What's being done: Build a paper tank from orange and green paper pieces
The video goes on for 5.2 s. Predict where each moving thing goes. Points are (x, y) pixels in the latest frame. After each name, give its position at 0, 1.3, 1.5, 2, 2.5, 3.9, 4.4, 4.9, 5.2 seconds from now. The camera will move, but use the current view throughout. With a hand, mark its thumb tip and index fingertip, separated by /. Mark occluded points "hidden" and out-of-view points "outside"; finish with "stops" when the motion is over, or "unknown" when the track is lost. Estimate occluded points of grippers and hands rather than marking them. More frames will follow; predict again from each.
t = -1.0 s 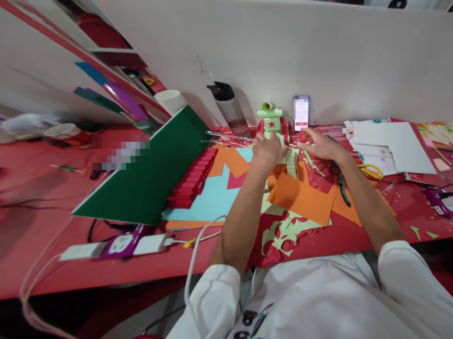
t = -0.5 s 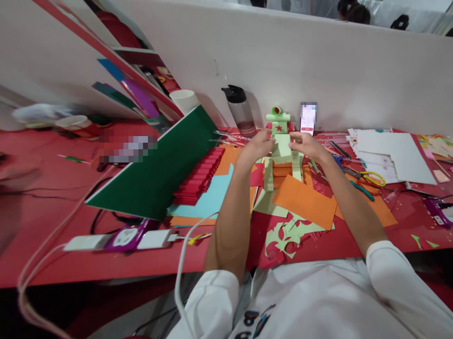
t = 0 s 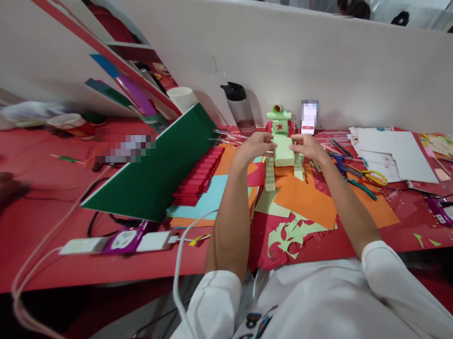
right hand: (289, 147)/(286, 139) (286, 152)/(284, 137) (282, 163)/(277, 145) (280, 159)/(276, 150) (283, 152)/(278, 142) unknown

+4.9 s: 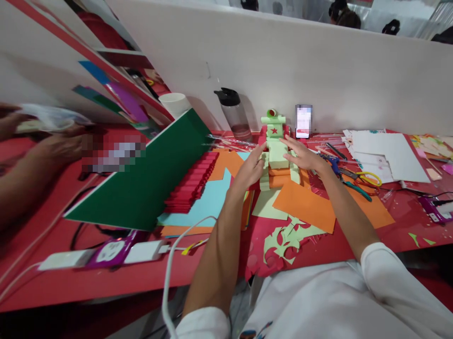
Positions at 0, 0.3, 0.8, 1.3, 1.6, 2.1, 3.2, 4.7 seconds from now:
tank base with orange rollers and green tracks: (280, 173) (280, 173) (280, 173) (280, 173) (280, 174) (282, 174) (269, 166) (269, 166)
orange paper sheet: (304, 205) (304, 205) (304, 205) (304, 205) (304, 205) (304, 205) (305, 198) (306, 194)
left hand: (263, 161)/(267, 146) (265, 164)/(274, 149) (270, 157)/(272, 151) (272, 157)/(272, 151) (270, 156)/(271, 150) (269, 167)/(265, 161) (282, 195)/(265, 196) (304, 175)/(303, 170)
right hand: (285, 157)/(278, 144) (285, 156)/(275, 152) (272, 144)/(269, 143) (272, 142)/(268, 143) (279, 146)/(273, 141) (294, 177)/(294, 163) (303, 186)/(302, 178) (307, 173)/(302, 171)

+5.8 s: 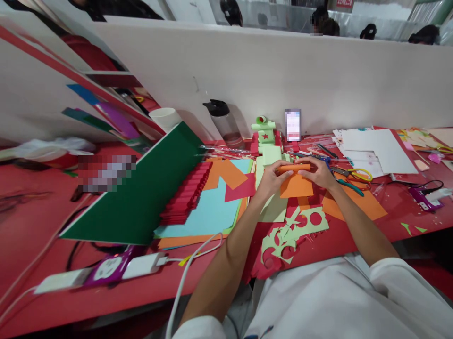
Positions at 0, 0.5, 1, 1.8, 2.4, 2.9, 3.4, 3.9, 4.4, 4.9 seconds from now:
orange paper sheet: (296, 181) (294, 174) (291, 169) (293, 168) (294, 171) (295, 173) (295, 173) (295, 176) (290, 178) (295, 176)
left hand: (295, 171)/(293, 166) (296, 171)/(292, 165) (294, 171)/(290, 164) (286, 171)/(286, 168) (287, 175)/(288, 169) (289, 177)/(289, 173) (286, 177)/(288, 175) (292, 182)/(291, 181) (287, 186)/(285, 185) (288, 179)/(288, 179)
right hand: (298, 171)/(296, 164) (298, 170)/(296, 165) (299, 170)/(297, 165) (306, 165)/(301, 160) (307, 169)/(301, 164) (307, 171)/(301, 168) (307, 173)/(303, 170) (308, 175)/(298, 173) (310, 174)/(295, 174) (309, 173)/(301, 172)

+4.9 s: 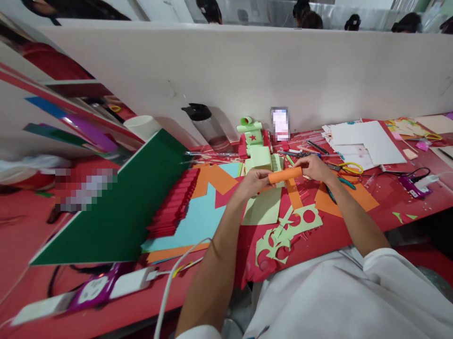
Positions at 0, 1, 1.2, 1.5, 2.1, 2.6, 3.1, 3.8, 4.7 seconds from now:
orange paper sheet: (285, 175) (284, 171) (284, 171) (287, 169) (289, 168) (289, 168) (289, 162) (286, 164) (285, 165)
left hand: (278, 179)/(278, 179) (273, 175)/(277, 171) (271, 174)/(277, 172) (274, 169)/(277, 171) (273, 168)/(275, 174) (275, 169)/(276, 172) (273, 165)/(271, 165) (275, 165)/(273, 168) (276, 166)/(276, 169)
right hand: (299, 171)/(291, 171) (291, 173)/(286, 170) (291, 173)/(287, 169) (293, 172)/(290, 167) (296, 171)/(293, 167) (295, 170)/(292, 166) (297, 165)/(294, 160) (294, 166)/(290, 162) (294, 166)/(288, 162)

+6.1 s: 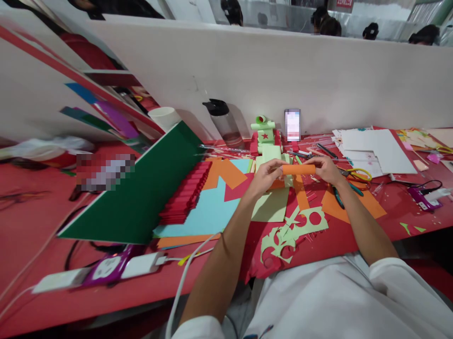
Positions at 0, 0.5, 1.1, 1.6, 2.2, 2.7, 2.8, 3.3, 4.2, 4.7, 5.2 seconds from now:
orange paper sheet: (299, 169) (299, 175) (298, 163) (288, 160) (290, 157) (296, 158) (298, 159) (294, 168) stops
left hand: (287, 168)/(287, 166) (282, 182)/(290, 180) (276, 168)/(287, 157) (301, 173)/(301, 167) (296, 173)/(298, 166) (293, 171)/(295, 171) (291, 172)/(294, 172) (283, 170)/(287, 169) (280, 172)/(278, 170) (282, 173)/(278, 167) (278, 173)/(274, 167)
right hand: (307, 170)/(302, 166) (310, 172)/(302, 168) (312, 163)/(304, 161) (303, 168)/(295, 165) (300, 166)/(295, 164) (301, 166)/(297, 168) (299, 167)/(296, 168) (297, 169)/(295, 163) (308, 168)/(305, 165) (308, 168)/(307, 165) (311, 162)/(308, 162)

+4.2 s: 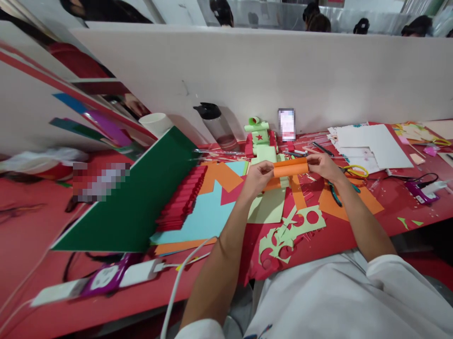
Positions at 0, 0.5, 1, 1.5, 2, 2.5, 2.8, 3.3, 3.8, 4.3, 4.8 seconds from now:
left hand: (275, 173)/(273, 171) (277, 173)/(273, 168) (273, 174)/(268, 168) (276, 171)/(271, 166) (277, 170)/(274, 168) (276, 169)/(273, 166) (274, 170)/(268, 161) (276, 170)/(274, 166) (283, 179)/(279, 178) (280, 177)/(280, 176) (277, 175)/(276, 176)
right hand: (303, 167)/(300, 164) (303, 168)/(302, 164) (306, 161)/(302, 161) (305, 162)/(303, 164) (305, 164)/(305, 164) (304, 163)/(300, 164) (302, 163)/(300, 158) (303, 165)/(302, 155) (301, 170)/(299, 161) (301, 168)/(300, 160) (322, 152)/(323, 148)

